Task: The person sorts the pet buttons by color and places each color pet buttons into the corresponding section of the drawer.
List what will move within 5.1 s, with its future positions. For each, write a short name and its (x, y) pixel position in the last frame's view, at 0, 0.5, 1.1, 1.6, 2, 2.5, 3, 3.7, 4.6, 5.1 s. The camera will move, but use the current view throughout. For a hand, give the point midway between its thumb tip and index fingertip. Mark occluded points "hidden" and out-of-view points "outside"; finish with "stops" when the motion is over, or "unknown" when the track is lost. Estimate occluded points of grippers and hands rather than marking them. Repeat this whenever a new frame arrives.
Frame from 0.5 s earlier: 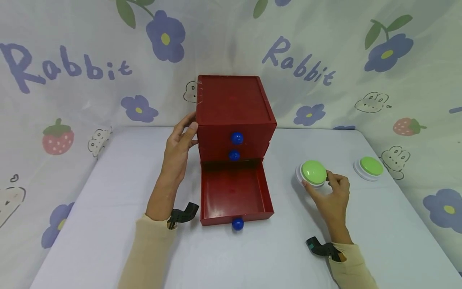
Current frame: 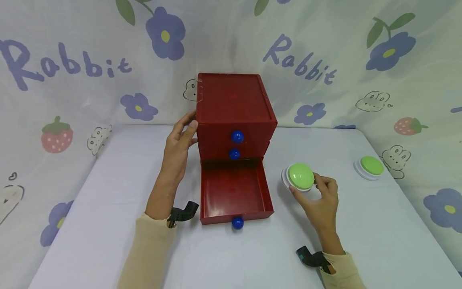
green pet button with white base: (300, 177) (279, 184) (252, 187) (240, 190) (232, 191) (221, 201) stops
right hand: (294, 183) (274, 188) (247, 192) (233, 195) (225, 196) (217, 196) (262, 184) (308, 177) (351, 171) (369, 171)

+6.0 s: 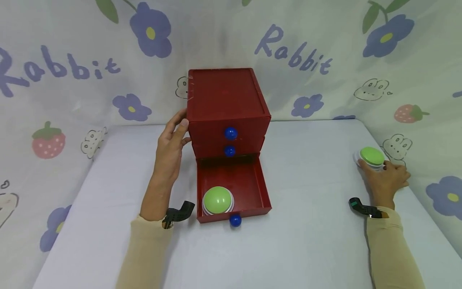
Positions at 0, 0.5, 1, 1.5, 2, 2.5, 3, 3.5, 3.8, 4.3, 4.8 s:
green pet button with white base: (372, 157) (361, 157) (347, 159) (335, 162) (318, 167) (303, 171) (282, 177) (258, 186) (248, 189) (244, 194) (243, 190)
right hand: (370, 162) (360, 160) (344, 164) (330, 167) (315, 172) (301, 177) (280, 184) (258, 191) (247, 194) (248, 193) (236, 224)

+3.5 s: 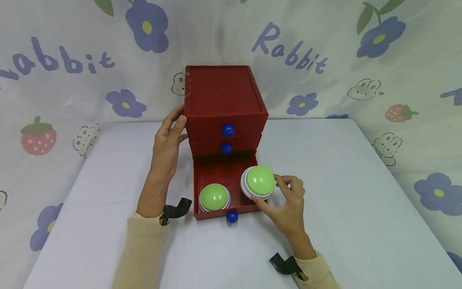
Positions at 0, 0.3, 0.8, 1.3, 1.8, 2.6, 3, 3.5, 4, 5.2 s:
green pet button with white base: (258, 182) (248, 185) (245, 190) (246, 185) stops
red drawer with blue knob: (230, 187) (230, 187) (230, 187) (230, 187) (229, 188) (228, 183) (228, 181) (229, 178) (228, 174) (227, 166)
right hand: (255, 188) (244, 191) (245, 191) (233, 221) (224, 226) (223, 216) (223, 213) (224, 208) (223, 201) (221, 182)

